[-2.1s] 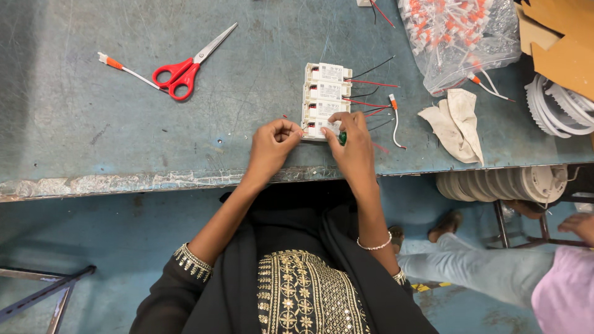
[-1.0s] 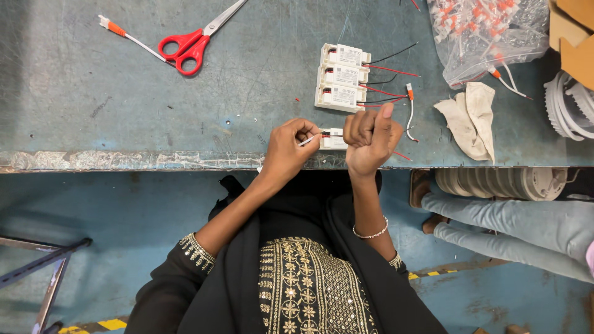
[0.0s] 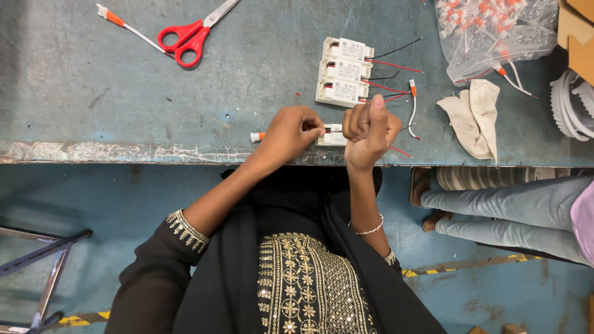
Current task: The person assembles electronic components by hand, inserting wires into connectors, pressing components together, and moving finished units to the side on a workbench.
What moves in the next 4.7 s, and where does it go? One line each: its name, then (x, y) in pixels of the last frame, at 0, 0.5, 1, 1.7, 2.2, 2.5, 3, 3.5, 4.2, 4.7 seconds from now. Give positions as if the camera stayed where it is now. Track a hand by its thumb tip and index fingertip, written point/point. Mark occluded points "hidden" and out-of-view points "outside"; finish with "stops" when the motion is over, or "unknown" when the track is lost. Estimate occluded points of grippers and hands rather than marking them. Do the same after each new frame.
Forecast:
white cable with orange connector: (264, 136) (264, 142) (263, 141) (271, 149) (272, 155) (273, 157) (274, 158) (275, 157) (272, 156) (269, 159)
left hand: (322, 133)/(319, 128) (321, 132)/(317, 127) (321, 130)/(320, 123) (322, 133)/(317, 126) (323, 136)/(323, 127) (324, 140)/(325, 130) (326, 141)/(326, 134) (326, 142)/(326, 138) (326, 142)/(326, 134) (324, 135)/(321, 131)
right hand: (384, 102)/(370, 135) (387, 107)/(369, 137) (381, 100)/(368, 132) (375, 89)/(366, 122) (377, 91)/(369, 126) (376, 93)/(368, 128) (378, 96)/(370, 130) (377, 98)/(369, 131) (385, 97)/(374, 132) (385, 97)/(375, 132)

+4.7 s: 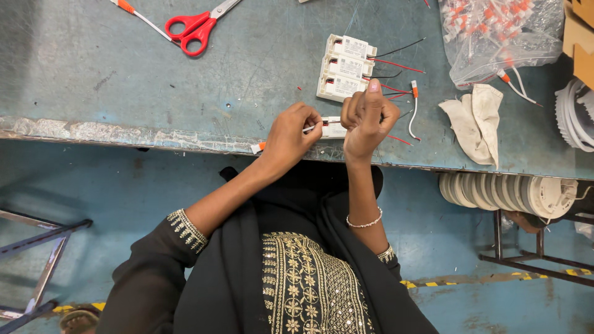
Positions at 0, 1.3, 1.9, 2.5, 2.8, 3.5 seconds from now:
green-handled screwdriver: (342, 122) (348, 118) (359, 130) (355, 128) (420, 11) (495, 59)
white LED driver module: (337, 128) (348, 118) (339, 124) (319, 106) outside outside
white cable with orange connector: (264, 146) (272, 127) (266, 129) (247, 107) outside hidden
left hand: (319, 125)/(316, 121) (323, 121)/(320, 120) (312, 127)/(315, 117) (301, 110)/(301, 102) (255, 100)/(250, 86) (253, 102)/(254, 94)
right hand: (378, 84)/(368, 121) (383, 83)/(372, 119) (338, 131)/(347, 112) (329, 133)/(344, 106) (383, 7)/(401, 7) (470, 47)/(472, 53)

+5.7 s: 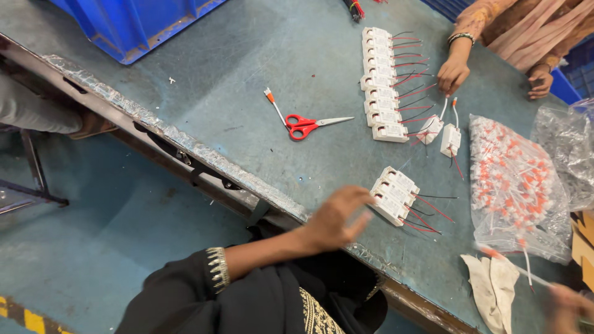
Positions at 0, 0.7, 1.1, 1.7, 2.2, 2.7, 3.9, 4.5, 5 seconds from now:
green-handled screwdriver: hidden (415, 276) (417, 275) (390, 260) (385, 256) (393, 228) (383, 257) (376, 257) (383, 235)
white LED driver module: (388, 208) (388, 208) (388, 208) (388, 208) (388, 208) (375, 216) (367, 237) stops
white cable with orange connector: hidden (362, 251) (392, 249) (354, 242) (352, 234) (342, 210) (345, 224) (350, 224) (343, 219)
left hand: (366, 217)/(372, 203) (385, 256)/(389, 255) (386, 253)/(387, 249) (369, 234)/(371, 238) (361, 225)/(364, 226) (349, 211)/(349, 212) (353, 231)/(352, 231) (356, 227)/(356, 230) (352, 224)/(351, 220)

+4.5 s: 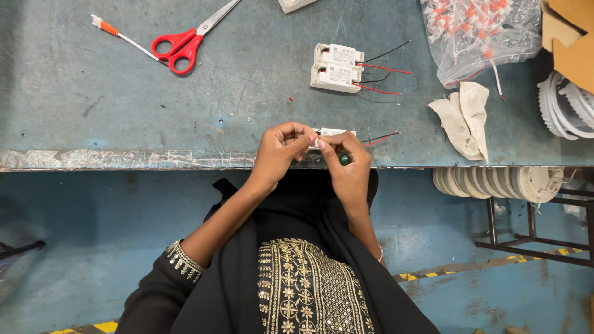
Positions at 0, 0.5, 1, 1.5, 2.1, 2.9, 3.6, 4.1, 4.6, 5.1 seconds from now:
green-handled screwdriver: (344, 159) (342, 135) (326, 128) (327, 124) (332, 126) (327, 127) (332, 132) stops
white LED driver module: (334, 138) (334, 138) (323, 134) (322, 132) (326, 133) (325, 135) (327, 139) stops
white cable with orange connector: (302, 142) (294, 139) (292, 136) (291, 135) (295, 135) (298, 137) (263, 161) (262, 160) (261, 158) (262, 167)
left hand: (313, 136)/(314, 137) (308, 134)/(305, 129) (307, 133)/(303, 128) (306, 131)/(302, 125) (310, 132)/(307, 128) (314, 134)/(309, 131) (311, 140)/(309, 131) (311, 138)/(310, 129) (311, 139)/(313, 128) (316, 143)/(313, 136)
right hand: (326, 141)/(328, 142) (401, 115)/(371, 144) (363, 102)/(351, 135) (362, 97)/(352, 131) (369, 98)/(358, 133) (357, 101)/(350, 134) (361, 98)/(355, 133) stops

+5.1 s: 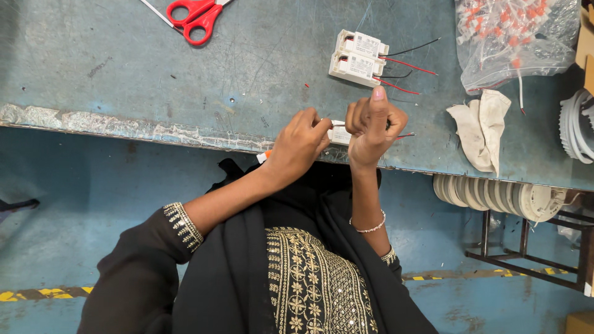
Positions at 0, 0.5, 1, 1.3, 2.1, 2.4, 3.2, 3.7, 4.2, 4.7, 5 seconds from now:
green-handled screwdriver: (347, 125) (347, 126) (351, 125) (355, 122) (355, 129) (356, 128) (363, 145) (373, 138) (462, 80) (552, 20) (510, 69)
white LED driver module: (342, 134) (338, 132) (340, 132) (342, 131) (340, 133) (340, 132) (338, 133) (342, 122) outside outside outside
white cable with orange connector: (268, 155) (304, 132) hidden hidden (260, 147) (269, 140) (262, 134) (261, 126) outside outside outside
left hand: (327, 136)/(325, 129) (322, 131)/(321, 123) (323, 126)/(321, 123) (328, 120)/(323, 120) (318, 137)/(322, 130) (320, 143)/(327, 130) (313, 131)/(319, 124) (299, 133)/(313, 124) (297, 125)/(304, 113) (294, 121)/(300, 114) (295, 122)/(301, 117)
right hand: (382, 91)/(374, 129) (383, 94)/(373, 131) (388, 93)/(377, 130) (392, 89)/(381, 126) (402, 95)/(389, 132) (401, 95)/(387, 133) (334, 148)/(344, 119) (344, 136)/(357, 107) outside (532, 8)/(530, 21) (487, 64)/(495, 54)

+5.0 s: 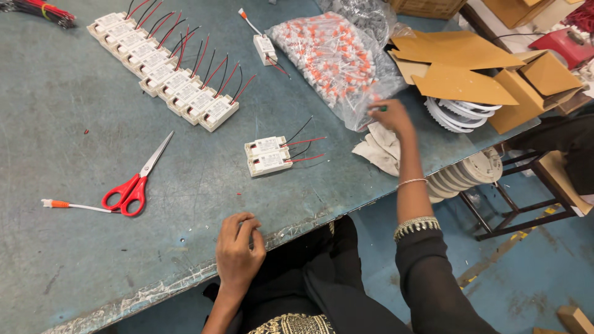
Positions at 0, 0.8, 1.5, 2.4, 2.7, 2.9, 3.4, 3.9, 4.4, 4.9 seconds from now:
green-handled screwdriver: (381, 109) hidden hidden (375, 149) (380, 184) (370, 208) (340, 248) (364, 229) (354, 234) (347, 234)
white cable with orange connector: hidden hidden hidden (365, 156) (363, 157) (351, 186) (323, 232) (324, 231) (315, 229) (308, 231)
clear plastic bag of connector cables: (334, 65) (334, 58) (336, 61) (371, 114) stops
left hand: (253, 230)/(255, 224) (256, 227)/(258, 221) (252, 227)/(255, 223) (255, 234)/(257, 231) (255, 236)/(259, 231) (277, 236)/(279, 222) (322, 241)/(326, 231) (322, 236)/(325, 235) (315, 231)/(318, 227) (306, 232)/(307, 232)
right hand: (366, 112)/(366, 104) (340, 66)/(345, 47) (352, 82)/(357, 66) (360, 148)/(367, 159) (359, 151)/(361, 165) (347, 173)/(353, 188) (319, 213)/(321, 224) (337, 225)/(337, 222) (333, 229)/(335, 233) (319, 231)/(319, 224)

